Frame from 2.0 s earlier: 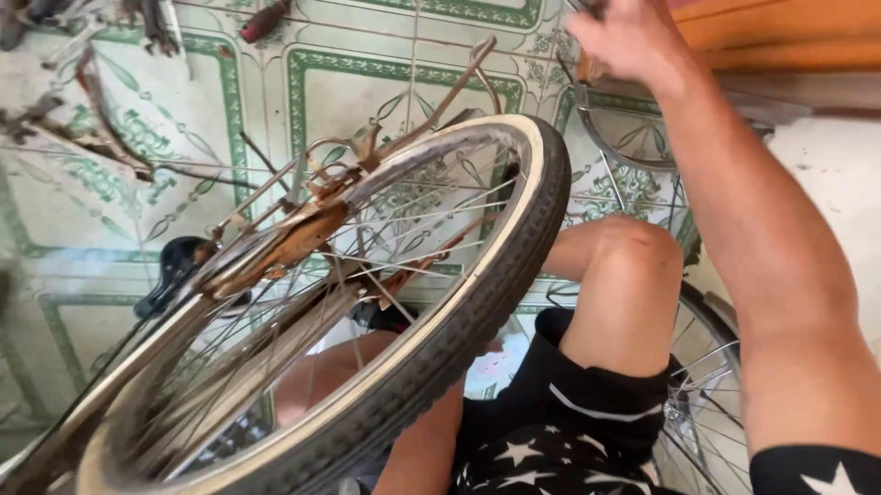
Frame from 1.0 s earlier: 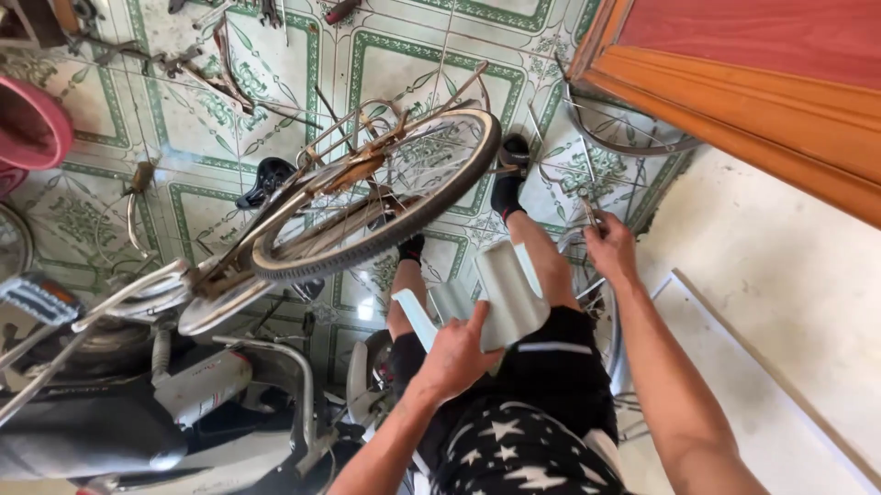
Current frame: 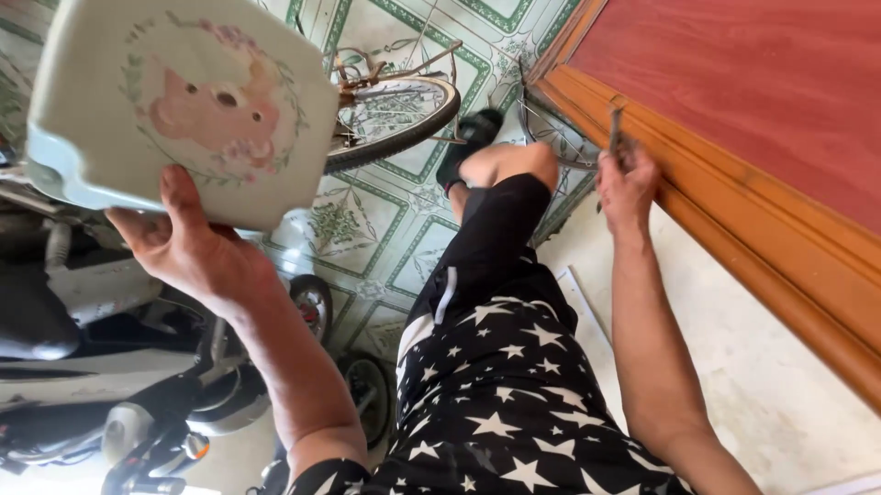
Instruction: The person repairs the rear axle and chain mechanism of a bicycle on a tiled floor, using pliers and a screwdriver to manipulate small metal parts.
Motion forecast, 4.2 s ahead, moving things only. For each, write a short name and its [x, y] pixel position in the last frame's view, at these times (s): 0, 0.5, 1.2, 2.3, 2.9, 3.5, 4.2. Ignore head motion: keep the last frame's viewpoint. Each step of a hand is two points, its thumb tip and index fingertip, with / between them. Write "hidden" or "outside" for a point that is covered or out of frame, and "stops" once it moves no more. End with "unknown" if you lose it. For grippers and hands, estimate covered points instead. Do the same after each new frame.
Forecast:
pale blue plastic stool: [186, 110] [55, 18] outside outside outside outside hidden
small metal wrench: [615, 140] outside outside outside outside outside outside
left hand: [179, 181]/[115, 168] outside outside/[233, 28] outside outside outside [380, 62]/[367, 62]
right hand: [604, 153]/[609, 136] outside outside outside outside outside [170, 13]/[157, 10]

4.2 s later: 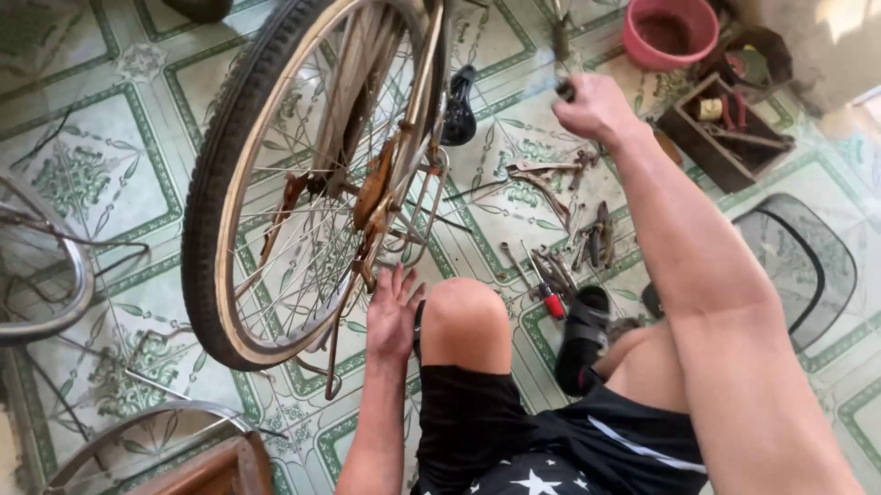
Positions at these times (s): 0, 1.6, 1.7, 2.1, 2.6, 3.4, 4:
rusty upside-down bicycle: [365, 172] [350, 228] [353, 224] [346, 232] [298, 219] [304, 203] [309, 198]
left hand: [377, 283]/[389, 265] [347, 294]/[358, 286] [342, 302]/[356, 294] [342, 307]/[348, 303] [280, 316]/[287, 306] [263, 295]/[274, 285] [307, 324]/[290, 323]

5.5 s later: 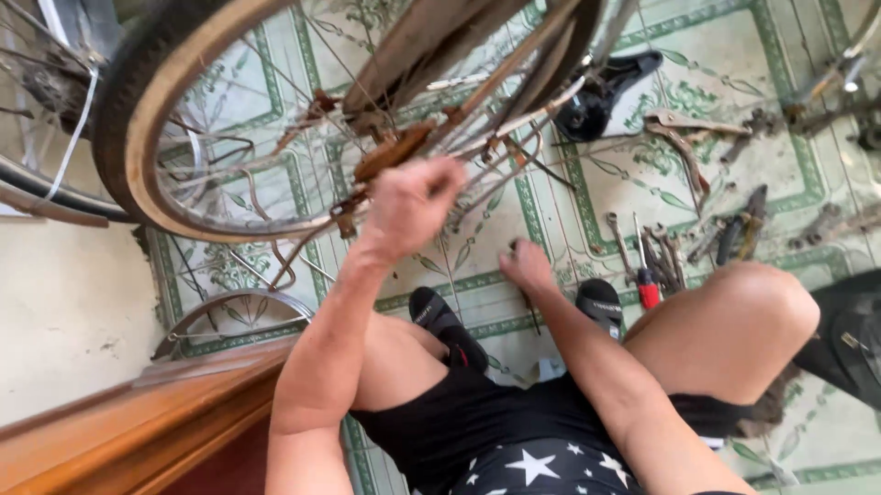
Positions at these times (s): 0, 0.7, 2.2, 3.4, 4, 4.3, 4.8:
screwdriver with dark red handle: [540, 292] [540, 292] [519, 199] [497, 187] [500, 198] [494, 194] [492, 190]
right hand: [501, 254]/[514, 247] [639, 200]/[640, 199] [508, 209]/[510, 192] [500, 192]/[496, 191] [514, 182]/[498, 193] [488, 197]/[490, 188] [490, 190]/[485, 194]

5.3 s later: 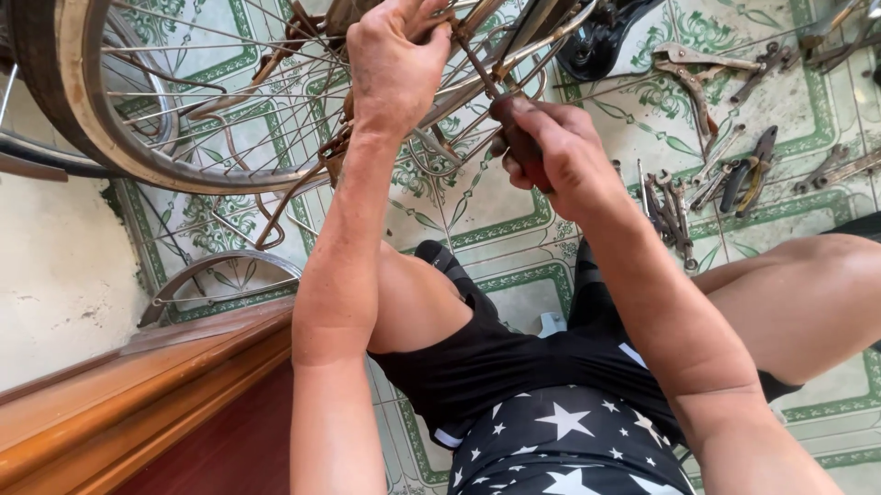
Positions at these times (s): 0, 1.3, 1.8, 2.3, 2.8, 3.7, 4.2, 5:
screwdriver with dark red handle: [512, 121] [516, 111] [516, 111] [516, 115] [520, 107] stops
left hand: [446, 25]/outside [445, 26]/[441, 1] [447, 28]/outside [447, 25]/outside [444, 6]/[434, 31] [450, 1]/[445, 2] [451, 5]/outside [447, 10]/outside
right hand: [512, 104]/[499, 115] [510, 117]/[515, 107] [506, 114]/[519, 106] [503, 121]/[517, 101] [509, 111]/[519, 101] [505, 115]/[511, 114] [504, 106]/[513, 110] [498, 114]/[525, 99]

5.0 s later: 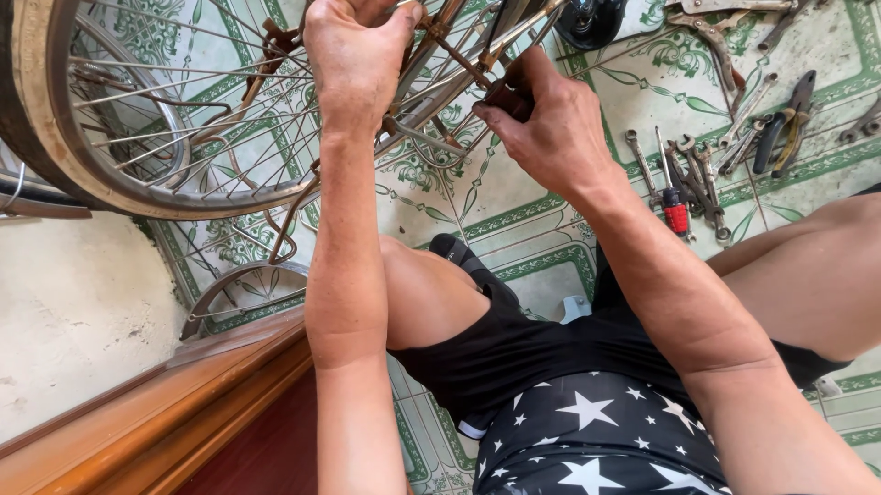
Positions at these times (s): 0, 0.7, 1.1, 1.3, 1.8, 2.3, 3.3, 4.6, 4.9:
screwdriver with dark red handle: [501, 96] [506, 89] [485, 75] [473, 85] [480, 80] [496, 68] [553, 163] [572, 144] [545, 122]
left hand: [414, 5]/outside [416, 8]/outside [412, 12]/outside [413, 8]/outside [415, 7]/outside [415, 13]/outside outside [503, 126]/[507, 103] [440, 46]/outside
right hand: [480, 109]/[508, 89] [477, 102]/[506, 92] [450, 34]/[455, 46] [443, 29]/[450, 33] [440, 49]/[457, 38] [451, 61]/[462, 50] [535, 173]/[542, 170] [560, 147]/[564, 137] [548, 134]/[531, 107]

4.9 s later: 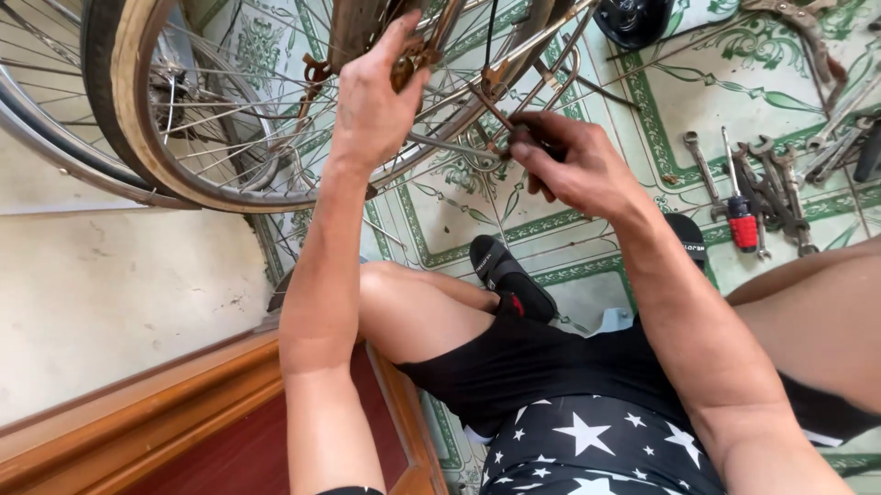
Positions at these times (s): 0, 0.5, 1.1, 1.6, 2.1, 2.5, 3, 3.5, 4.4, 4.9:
screwdriver with dark red handle: [523, 136] [485, 115] [486, 111] [490, 111] [489, 109] [487, 104] [485, 107] [479, 109] [489, 109] [491, 108]
left hand: [424, 72]/[414, 6] [417, 66]/[403, 11] [417, 65]/[412, 30] [416, 63]/[412, 26] [417, 64]/[413, 31] [415, 63]/[406, 17] [416, 61]/[409, 38] [417, 61]/[411, 36] [416, 61]/[409, 23] [416, 62]/[407, 12]
right hand: [519, 148]/[514, 121] [476, 129]/[482, 99] [479, 126]/[484, 91] [479, 130]/[486, 90] [483, 106]/[494, 117] [479, 111]/[507, 122] [474, 112]/[495, 111] [466, 114]/[492, 130] [473, 122]/[504, 119] [473, 126]/[506, 108]

